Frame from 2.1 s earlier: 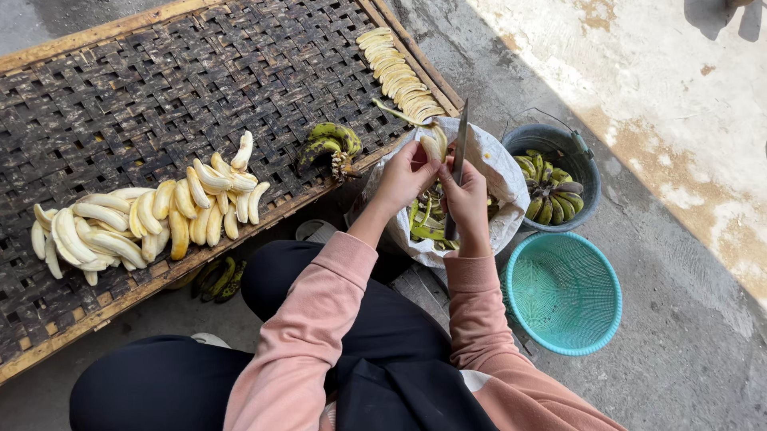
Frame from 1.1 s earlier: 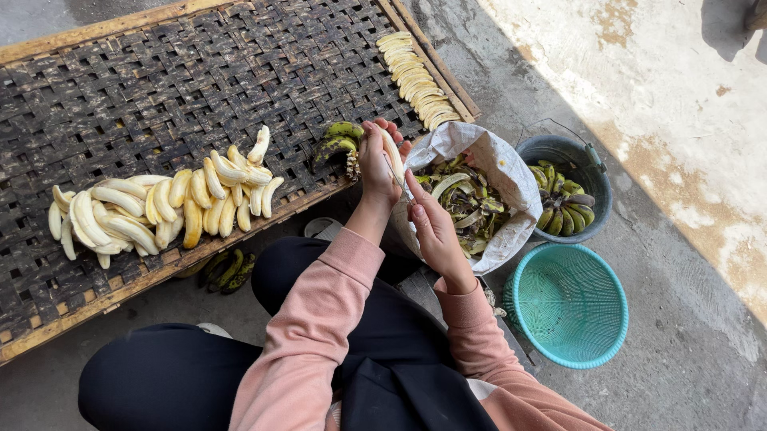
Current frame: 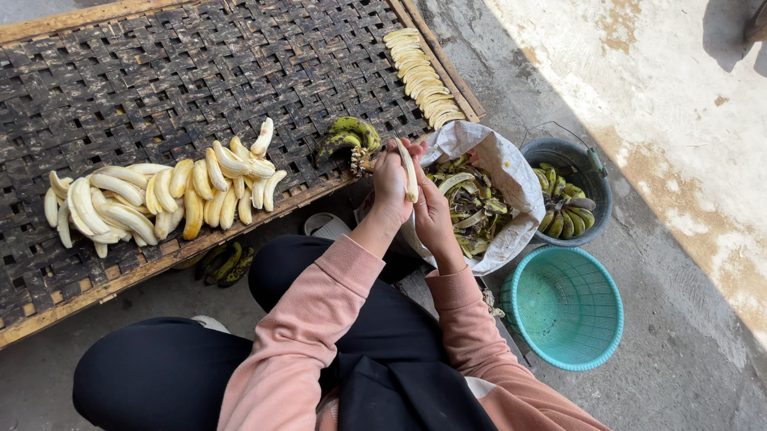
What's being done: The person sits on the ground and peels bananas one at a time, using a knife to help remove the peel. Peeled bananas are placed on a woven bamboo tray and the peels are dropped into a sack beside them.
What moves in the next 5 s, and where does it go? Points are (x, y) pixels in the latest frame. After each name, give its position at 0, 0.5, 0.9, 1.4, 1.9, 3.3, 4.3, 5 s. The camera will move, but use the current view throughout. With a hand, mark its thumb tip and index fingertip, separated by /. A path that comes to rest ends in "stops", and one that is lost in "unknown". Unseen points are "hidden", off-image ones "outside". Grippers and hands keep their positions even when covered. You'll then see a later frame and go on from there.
kitchen knife: (416, 180) (406, 146) (457, 172) (460, 177) (450, 172) (512, 178) (503, 173) (499, 175)
small banana: (409, 171) (377, 155) (277, 163) stops
small banana: (366, 132) (366, 132) (366, 132) (366, 132) (380, 116) (450, 195) (455, 187) (440, 144)
left hand: (391, 142)/(407, 145) (395, 144)/(393, 138) (316, 140)/(290, 103) (344, 136)/(344, 131) (389, 111)/(387, 119) (443, 193)/(458, 195) (453, 200)/(450, 188) (442, 157)/(440, 145)
right hand: (412, 187)/(413, 158) (408, 172)/(416, 127) (458, 196)/(478, 160) (459, 201)/(479, 169) (449, 193)/(471, 161) (519, 162)/(533, 153) (503, 163)/(509, 159) (488, 171)/(481, 161)

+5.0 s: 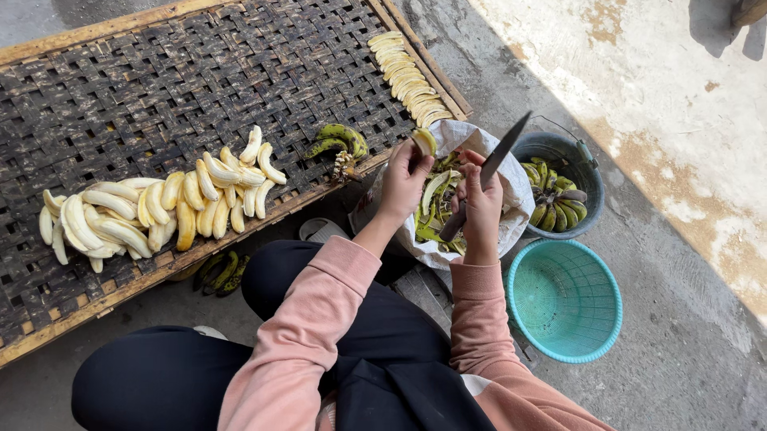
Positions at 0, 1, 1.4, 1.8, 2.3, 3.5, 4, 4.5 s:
kitchen knife: (488, 171) (447, 163) (488, 159) (463, 166) (461, 174) (377, 183) (396, 180) (414, 156)
small banana: (423, 144) (427, 155) (422, 155) (435, 156) (441, 162) (373, 171) (386, 180) (348, 169)
left hand: (431, 157)/(428, 145) (431, 165)/(437, 155) (432, 156)/(427, 144) (436, 159)/(439, 148) (441, 161)/(446, 152) (345, 133)/(358, 133) (377, 153)/(388, 148) (367, 151)/(368, 145)
right hand: (476, 168)/(469, 159) (439, 169)/(442, 164) (474, 168)/(473, 173) (440, 186)/(446, 175) (444, 183)/(446, 179) (392, 199)/(385, 170) (397, 188)/(392, 162) (418, 183)/(428, 143)

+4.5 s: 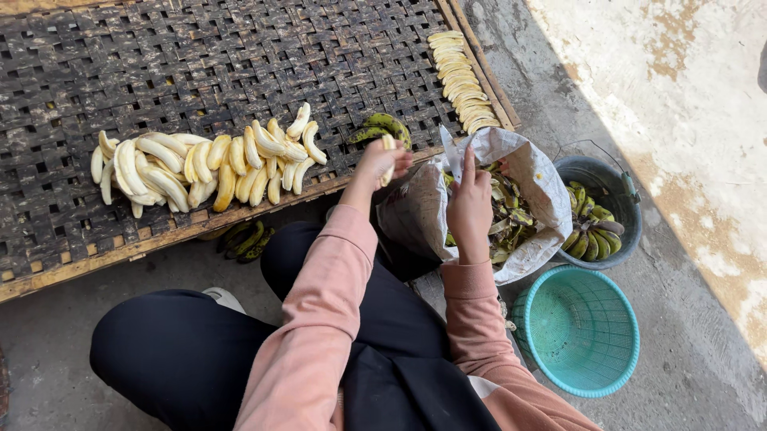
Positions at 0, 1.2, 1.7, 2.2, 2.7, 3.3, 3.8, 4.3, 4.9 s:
kitchen knife: (454, 158) (478, 191) (509, 186) (495, 190) (492, 190) (501, 195) (445, 218) (434, 212) (486, 174)
small banana: (388, 159) (294, 146) stops
small banana: (385, 122) (395, 117) (430, 93) (465, 168) (473, 169) (456, 157) (449, 179) (446, 181) (441, 184)
left hand: (407, 145)/(408, 139) (400, 133)/(376, 98) (420, 93)/(440, 94) (458, 176)/(471, 162) (466, 184)/(482, 178) (431, 143)/(452, 145) (429, 145)/(462, 174) (429, 145)/(456, 169) (414, 146)/(452, 179)
right hand: (453, 186)/(471, 147) (473, 208)/(491, 181) (504, 200)/(523, 179) (493, 197)/(507, 165) (497, 190)/(489, 186) (502, 192)/(524, 190) (449, 237)/(453, 192) (445, 227)/(436, 189) (490, 188)/(512, 156)

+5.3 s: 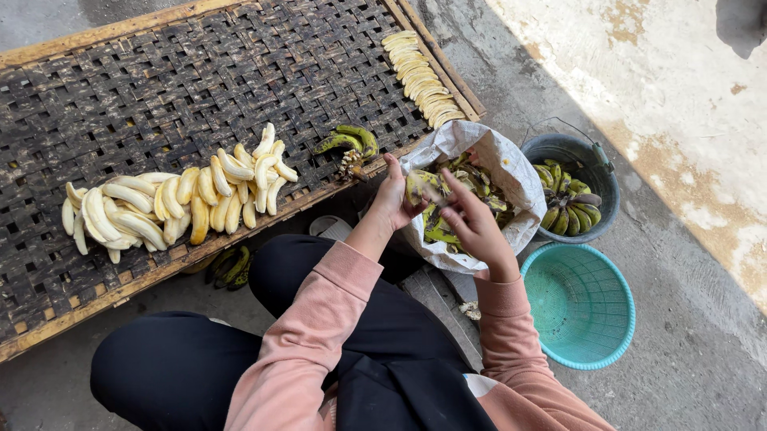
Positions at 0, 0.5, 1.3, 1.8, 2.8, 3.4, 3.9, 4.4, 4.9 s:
kitchen knife: (441, 200) (412, 206) (461, 163) (475, 171) (477, 167) (454, 164) (578, 180) (504, 174) (534, 182)
small banana: (421, 183) (419, 180) (428, 162) (433, 159) (428, 162) (411, 150) (446, 170) (459, 173) (422, 171)
left hand: (384, 155)/(423, 178) (383, 153)/(421, 167) (414, 152)/(436, 148) (433, 167)/(438, 158) (419, 150)/(429, 150) (426, 155)/(410, 141) (437, 177)/(441, 168) (444, 172)/(442, 160) (412, 145)/(426, 142)
right hand: (442, 215)/(446, 174) (425, 222)/(417, 187) (465, 167)/(458, 146) (461, 174)/(465, 159) (452, 172)/(454, 168) (429, 184)/(437, 169) (553, 177)/(548, 177) (486, 174)/(482, 169) (516, 175)/(514, 178)

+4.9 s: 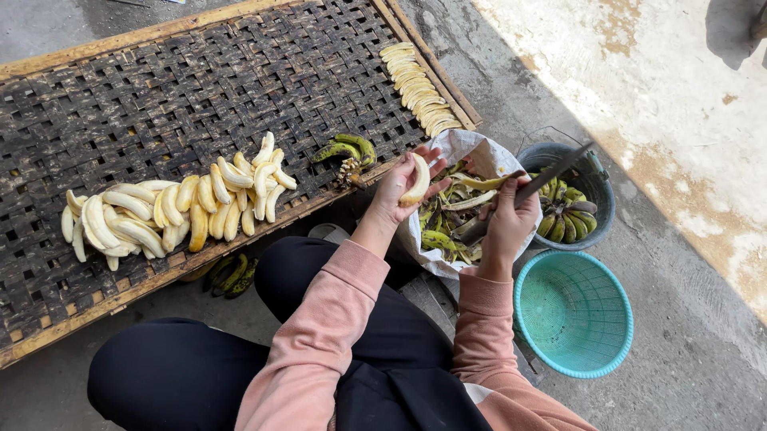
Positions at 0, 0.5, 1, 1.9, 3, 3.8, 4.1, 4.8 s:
kitchen knife: (530, 189) (417, 199) (395, 190) (378, 168) (473, 193) (467, 189) (463, 186) (472, 191)
small banana: (419, 178) (385, 166) (380, 171) (375, 181) (225, 169) stops
small banana: (355, 141) (355, 141) (355, 141) (355, 141) (361, 141) (420, 131) (425, 159) (439, 173)
left hand: (410, 153)/(424, 151) (367, 139)/(385, 134) (362, 143)/(381, 144) (374, 152)/(388, 151) (375, 152)/(372, 124) (416, 135)/(416, 120) (432, 175)/(442, 163) (441, 198)/(455, 186)
right hand: (512, 183)/(510, 186) (426, 209)/(417, 183) (408, 214)/(401, 186) (391, 197)/(392, 162) (472, 215)/(493, 183) (470, 196)/(475, 166) (461, 195)/(467, 165) (484, 194)/(465, 192)

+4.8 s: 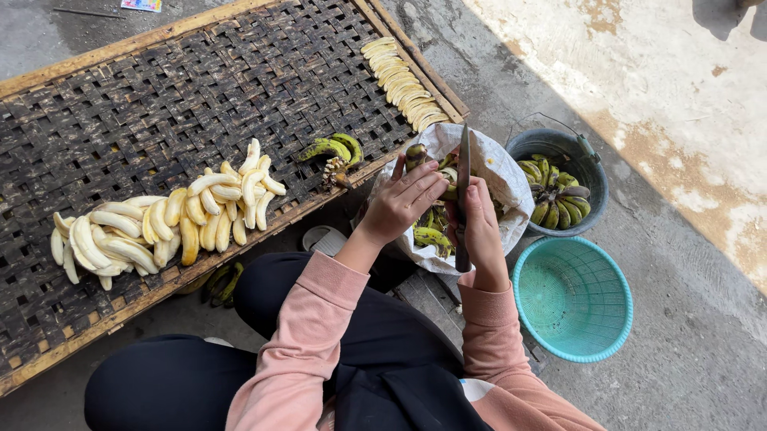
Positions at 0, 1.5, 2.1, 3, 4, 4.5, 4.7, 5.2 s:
kitchen knife: (463, 186) (408, 209) (420, 194) (457, 160) (470, 177) (463, 175) (439, 172) (444, 174)
small banana: (428, 170) (416, 177) (423, 174) (420, 167) (429, 171) (355, 155) (401, 163) (405, 154)
left hand: (431, 194)/(445, 181) (397, 164)/(419, 172) (405, 169)/(421, 173) (428, 180)/(424, 163) (429, 176)/(425, 158) (373, 146)/(360, 143) (419, 165)/(402, 150) (427, 171)/(404, 149)
right hand: (474, 188)/(456, 187) (419, 224)/(410, 185) (434, 209)/(426, 184) (436, 167)/(434, 163) (446, 175)/(446, 173) (442, 190)/(460, 169) (419, 193)/(428, 171) (426, 185)/(431, 175)

